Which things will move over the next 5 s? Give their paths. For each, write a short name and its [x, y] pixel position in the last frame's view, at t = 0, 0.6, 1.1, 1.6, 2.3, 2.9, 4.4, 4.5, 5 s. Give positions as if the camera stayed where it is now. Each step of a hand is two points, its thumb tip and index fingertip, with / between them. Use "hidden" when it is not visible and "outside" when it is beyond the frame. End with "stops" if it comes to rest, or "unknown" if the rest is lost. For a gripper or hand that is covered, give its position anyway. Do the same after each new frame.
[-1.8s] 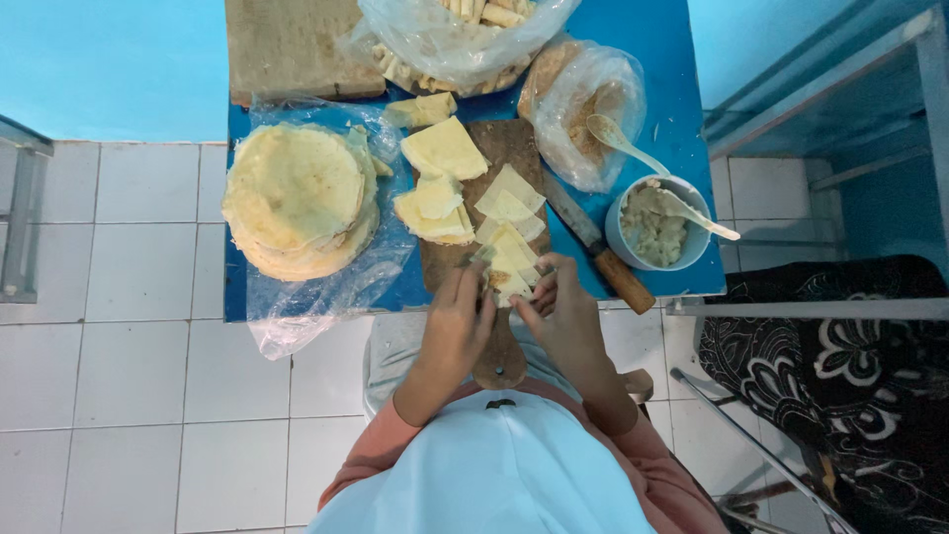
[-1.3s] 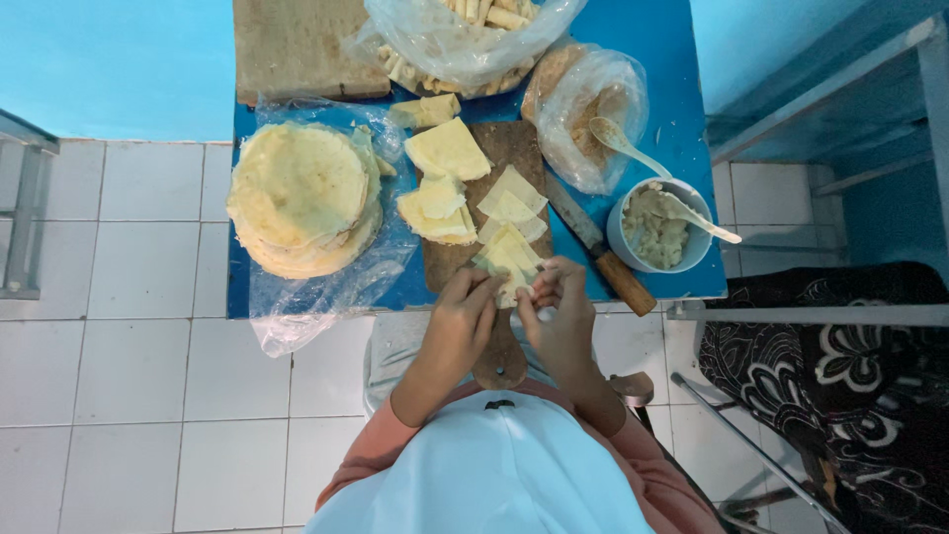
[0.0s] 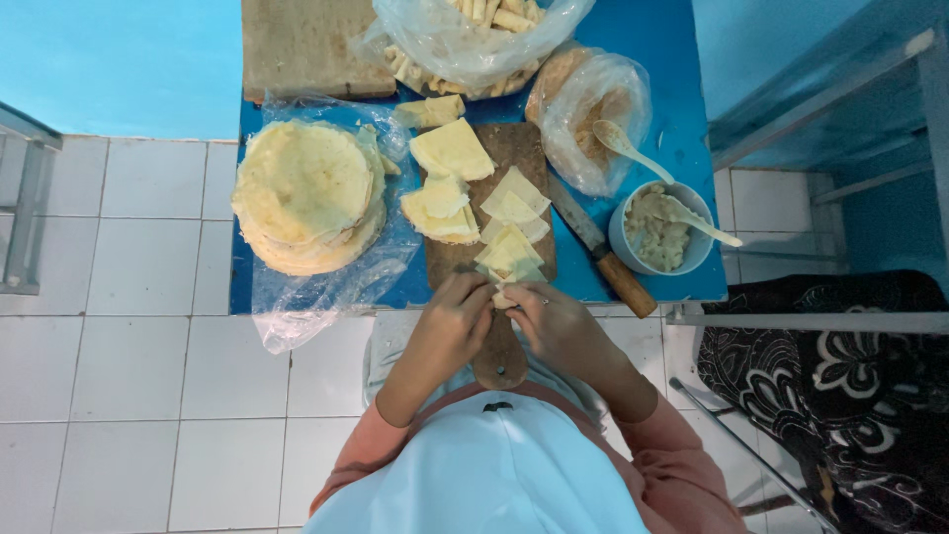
white plastic spoon: [630, 150] [630, 150] [630, 150] [630, 150] [630, 150] [630, 150] [619, 142] [622, 143] [601, 110]
thin triangular pastry wrapper: [510, 271] [506, 261] [506, 258] [505, 260] [503, 265] [498, 248] hidden hidden hidden
left hand: [487, 313]/[494, 290] [491, 300]/[493, 285] [492, 286]/[494, 274] [491, 288]/[495, 273] [490, 270]/[488, 264] [484, 264]/[487, 250] [499, 269]/[479, 240] [500, 271]/[478, 244] [487, 264]/[478, 246]
right hand: [508, 316]/[509, 291] [509, 297]/[522, 270] [507, 290]/[511, 270] [509, 280]/[515, 247] [504, 283]/[505, 254] [503, 261]/[503, 242] [625, 153]/[646, 96] [631, 161]/[647, 106] [610, 107]/[612, 73]

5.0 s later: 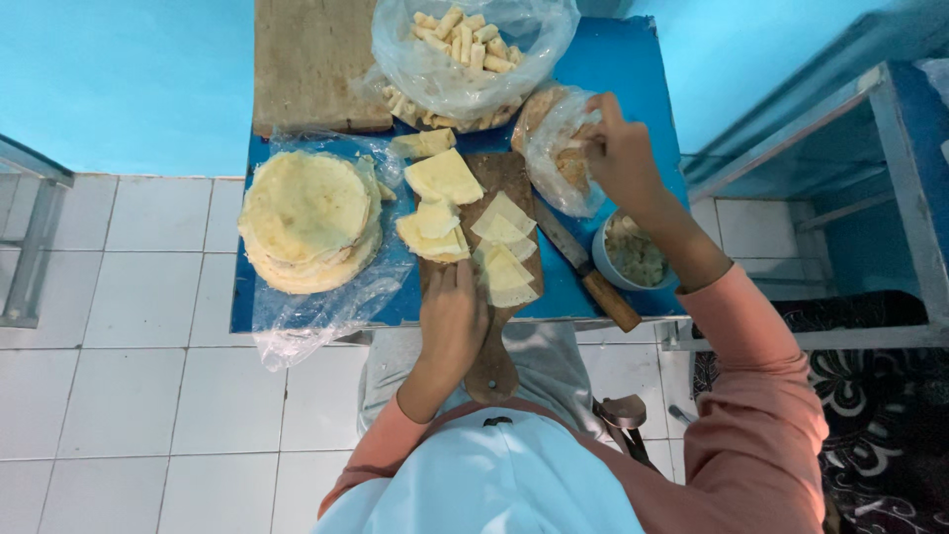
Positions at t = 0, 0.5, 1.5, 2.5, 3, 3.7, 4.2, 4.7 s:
white plastic spoon: [584, 142] [618, 142] [530, 286] [527, 287] [540, 275] [576, 158] stops
left hand: [481, 289]/[472, 271] [480, 294]/[480, 277] [477, 298]/[480, 286] [480, 314]/[495, 292] [481, 307]/[487, 282] [481, 300]/[487, 279] [491, 310]/[495, 297] [494, 310]/[495, 298]
right hand: [593, 140]/[593, 109] [643, 130]/[662, 107] [565, 289]/[575, 279] [567, 290]/[579, 282] [583, 278]/[599, 265] [542, 288]/[563, 251] [521, 312]/[545, 281] [513, 307]/[542, 283]

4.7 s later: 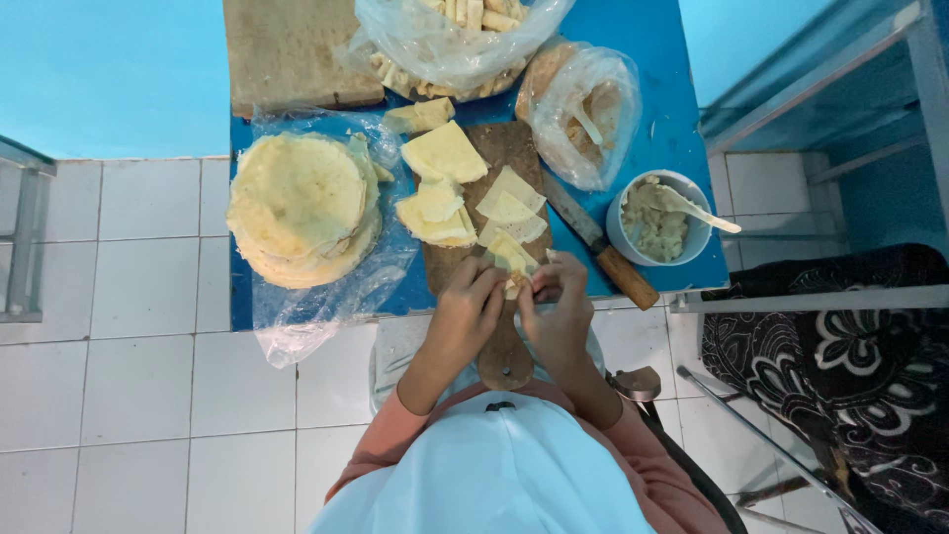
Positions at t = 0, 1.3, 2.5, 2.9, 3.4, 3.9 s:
thin triangular pastry wrapper: [510, 266] [509, 261] [503, 261] [500, 254] [498, 250] [498, 240]
left hand: [501, 287]/[503, 275] [502, 297]/[501, 278] [495, 285]/[496, 272] [492, 270]/[494, 261] [491, 269]/[490, 258] [484, 250]/[483, 230]
right hand: [520, 282]/[550, 256] [516, 300]/[519, 276] [511, 284]/[510, 253] [512, 264]/[507, 239] [509, 264]/[507, 243] [509, 249]/[515, 230]

